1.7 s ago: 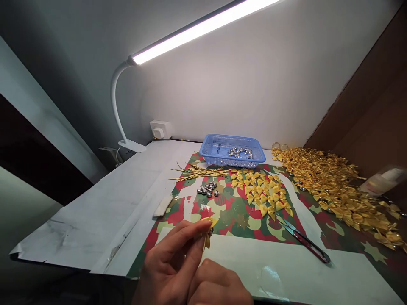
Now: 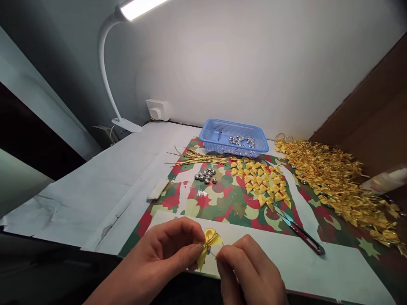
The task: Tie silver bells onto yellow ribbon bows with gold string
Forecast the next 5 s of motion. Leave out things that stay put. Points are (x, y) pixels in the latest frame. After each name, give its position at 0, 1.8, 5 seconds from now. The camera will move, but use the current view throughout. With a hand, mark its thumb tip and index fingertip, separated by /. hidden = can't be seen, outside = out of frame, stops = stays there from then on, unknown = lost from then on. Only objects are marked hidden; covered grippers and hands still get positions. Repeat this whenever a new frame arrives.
needle with thin gold thread: (216, 252) (213, 250) (222, 236)
right hand: (226, 255)/(218, 271) (226, 252)/(218, 272) (230, 241)/(219, 242)

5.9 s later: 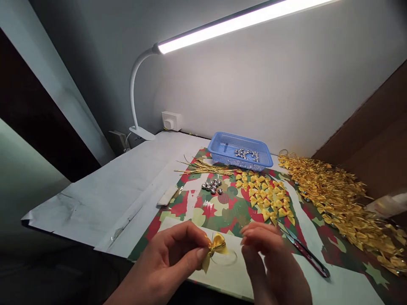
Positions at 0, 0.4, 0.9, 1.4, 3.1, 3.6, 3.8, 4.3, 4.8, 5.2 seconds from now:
yellow ribbon bow with silver bell: (215, 249) (211, 258) (208, 262) (224, 278) (224, 251) (222, 246) (226, 249) (219, 235) (212, 241) (210, 242)
needle with thin gold thread: (229, 261) (219, 271) hidden hidden hidden hidden hidden (221, 253) hidden hidden
left hand: (213, 244)/(210, 254) (216, 252)/(217, 259) (215, 252)/(213, 262) (225, 275)/(218, 276) (219, 254)/(223, 265) (216, 252)/(223, 269) (219, 240)/(219, 263) (223, 236)/(220, 251) (214, 227)/(208, 250) (211, 228)/(205, 249)
right hand: (247, 242)/(238, 241) (218, 245)/(217, 255) (211, 245)/(215, 257) (243, 204)/(241, 212) unknown

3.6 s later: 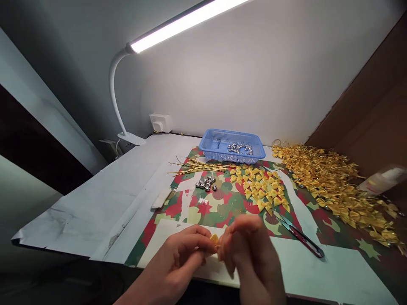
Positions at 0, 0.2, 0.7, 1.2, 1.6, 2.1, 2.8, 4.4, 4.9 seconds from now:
yellow ribbon bow with silver bell: (215, 242) (220, 245) (212, 232) (206, 239) (204, 240) (208, 240) (209, 243) hidden hidden
left hand: (210, 249)/(217, 265) (212, 237)/(213, 259) (214, 233)/(214, 248) (206, 226)/(203, 248) (203, 226)/(200, 247) (208, 233)/(211, 250) (210, 234)/(212, 250) unknown

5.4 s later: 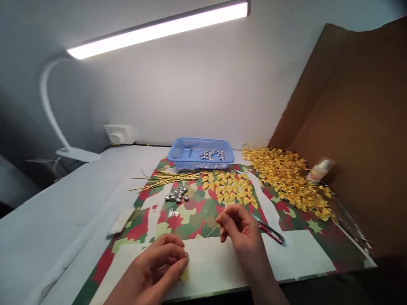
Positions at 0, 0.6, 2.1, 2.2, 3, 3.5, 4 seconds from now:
yellow ribbon bow with silver bell: hidden (183, 275) (181, 276) (182, 274) (179, 258) (177, 278) (180, 271)
thread snips with dark handles: (268, 230) (253, 223) hidden (196, 269) hidden hidden hidden
needle with thin gold thread: (212, 230) (206, 247) (200, 247) (200, 247) hidden hidden hidden
right hand: (221, 212)/(220, 220) (245, 223)/(245, 216) unknown

